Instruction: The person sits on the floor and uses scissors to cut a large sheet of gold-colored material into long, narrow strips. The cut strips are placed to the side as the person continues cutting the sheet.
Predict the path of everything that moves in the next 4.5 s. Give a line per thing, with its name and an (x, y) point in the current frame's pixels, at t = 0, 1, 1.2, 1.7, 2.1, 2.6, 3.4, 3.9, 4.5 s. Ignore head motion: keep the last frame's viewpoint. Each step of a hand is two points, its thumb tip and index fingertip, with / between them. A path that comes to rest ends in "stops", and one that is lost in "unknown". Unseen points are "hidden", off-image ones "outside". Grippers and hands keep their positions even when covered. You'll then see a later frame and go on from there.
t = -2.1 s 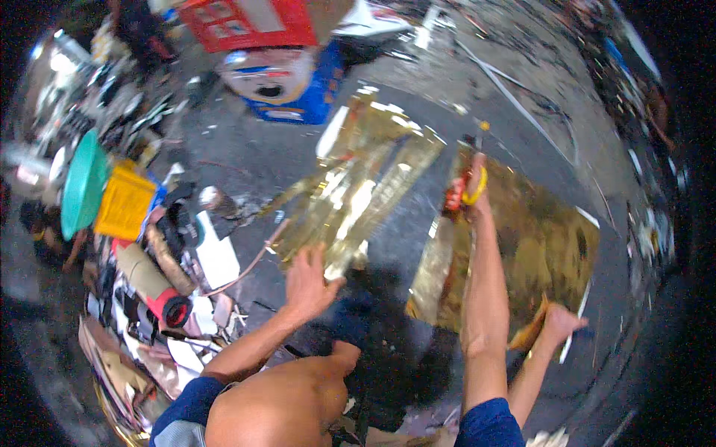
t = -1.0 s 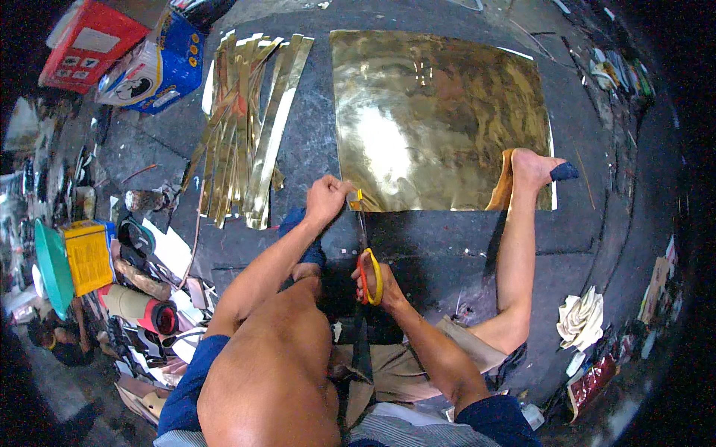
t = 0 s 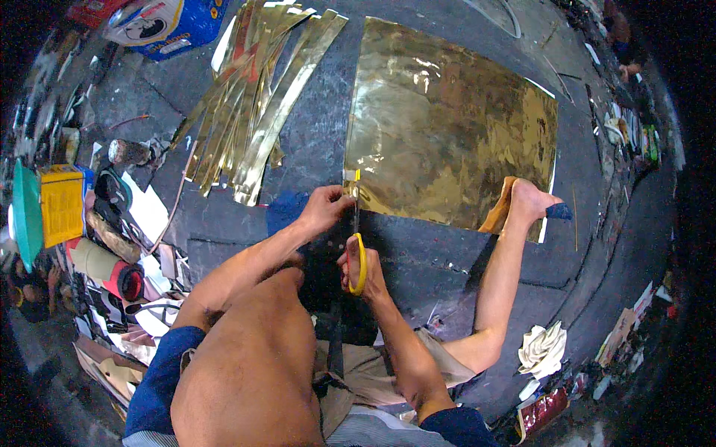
scissors with red and yellow handles: (357, 237) (369, 125) (373, 122) (370, 118) (374, 72) (373, 35) (383, 255) (340, 259) (347, 235)
long gold strip: hidden (355, 119) (358, 118) (357, 115) (355, 112) (338, 99) (299, 103) stops
left hand: (353, 198)/(351, 202) (351, 205)/(354, 210) (351, 211)/(355, 214) (352, 213)/(355, 213) (346, 221)/(350, 220) (308, 218)/(308, 219) (365, 180)/(358, 177) (351, 156)/(345, 163) (348, 183)/(342, 193)
right hand: (349, 241)/(341, 261) (365, 118)/(359, 153) (366, 116)/(363, 152) (363, 110)/(361, 143) (367, 58)/(365, 88) (372, 18)/(361, 57) (394, 256)/(361, 271) (344, 262)/(324, 279) (347, 236)/(332, 258)

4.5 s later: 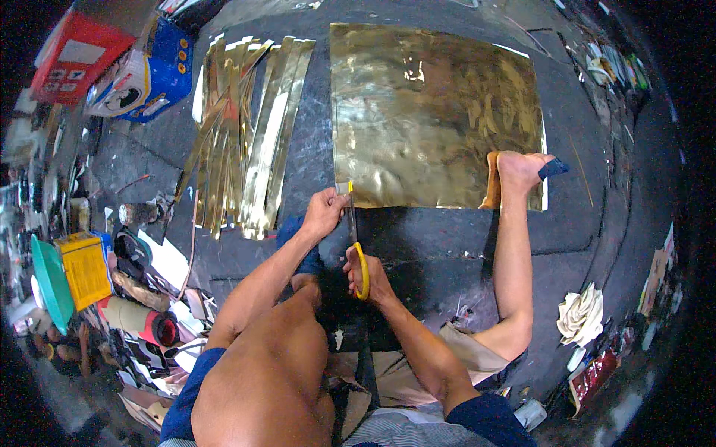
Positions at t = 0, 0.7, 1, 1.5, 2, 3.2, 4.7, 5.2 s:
scissors with red and yellow handles: (356, 246) (359, 231) (357, 210) (354, 162) (346, 59) (367, 266) (368, 210) (364, 131)
long gold strip: hidden hidden (341, 143) (337, 123) (336, 115) (290, 128) stops
left hand: (347, 196)/(344, 207) (351, 195)/(353, 201) (348, 194)/(352, 195) (343, 194)/(346, 198) (341, 207)/(345, 212) (354, 181)/(349, 188) (358, 196)/(365, 197) (358, 196)/(361, 204)
right hand: (355, 248)/(347, 271) (356, 234)/(352, 263) (352, 212)/(354, 243) (340, 160)/(346, 178) (339, 46)/(344, 79) (370, 268)/(355, 292) (361, 212)/(363, 241) (354, 128)/(358, 155)

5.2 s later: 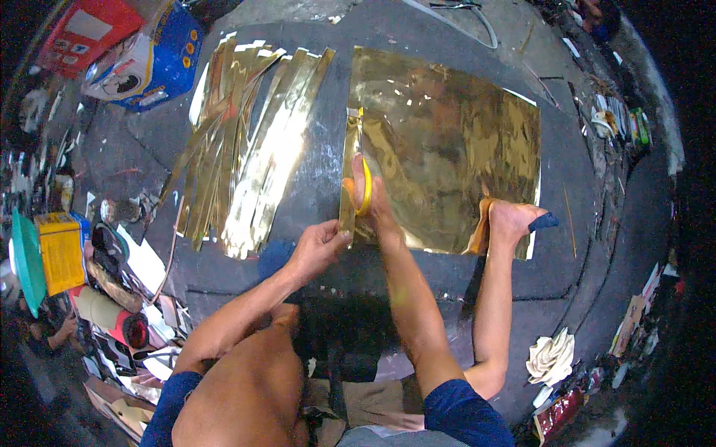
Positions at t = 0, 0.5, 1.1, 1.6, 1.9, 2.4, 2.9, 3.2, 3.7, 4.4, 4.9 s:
scissors with red and yellow handles: (364, 163) (372, 67) (399, 238) (359, 305) (364, 303) (369, 289) (366, 279) (368, 271) (371, 237) (376, 159) (376, 80)
long gold strip: (351, 151) (351, 148) (286, 123) stops
long gold strip: hidden hidden hidden hidden hidden hidden hidden hidden (364, 166) (368, 148) (359, 138)
left hand: (349, 232)/(350, 239) (347, 262)/(348, 266) (348, 221)/(344, 206) (354, 210)/(349, 218) (354, 212)/(348, 218) (362, 224)/(348, 232) (362, 237)/(365, 239) (363, 237)/(367, 240) (363, 235)/(369, 236) (367, 244)/(372, 243) (353, 254)/(357, 252)
right hand: (355, 160)/(353, 186) (367, 55)/(363, 87) (401, 237)/(384, 258) (365, 310)/(344, 324) (372, 304)/(348, 324) (374, 290)/(355, 309) (363, 284)/(354, 304) (371, 274)/(357, 299) (367, 244)/(359, 260) (375, 152)/(368, 184) (369, 62)/(372, 89)

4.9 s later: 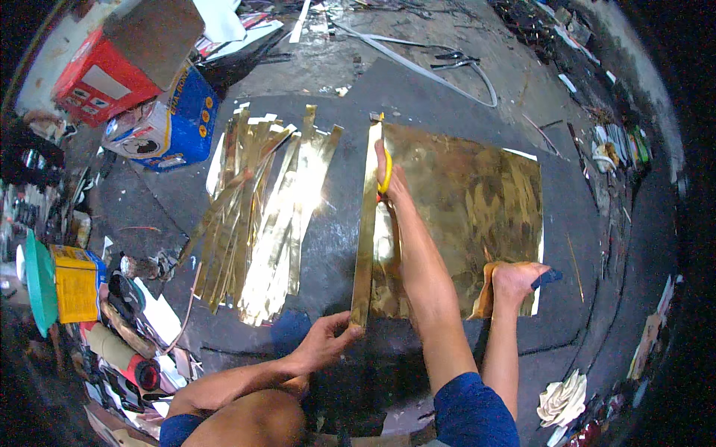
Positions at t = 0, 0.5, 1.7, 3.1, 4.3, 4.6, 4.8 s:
scissors with red and yellow handles: (384, 156) (393, 143) (457, 354) (325, 378) (335, 346) (333, 341) (334, 340)
large gold sheet: (461, 221) (461, 221) (461, 221) (414, 229) stops
long gold strip: (367, 221) (366, 228) (293, 208) hidden hidden hidden hidden
left hand: (360, 329)/(365, 325) (348, 348)/(354, 340) (308, 215)/(306, 190) (327, 282)/(321, 289) (329, 306)/(330, 312) (329, 304)/(333, 307) (331, 304)/(336, 309)
right hand: (377, 141)/(381, 164) (391, 134)/(385, 150) (471, 340)/(446, 348) (332, 383)/(314, 397) (327, 353)/(326, 370) (329, 346)/(326, 366) (328, 347)/(328, 366)

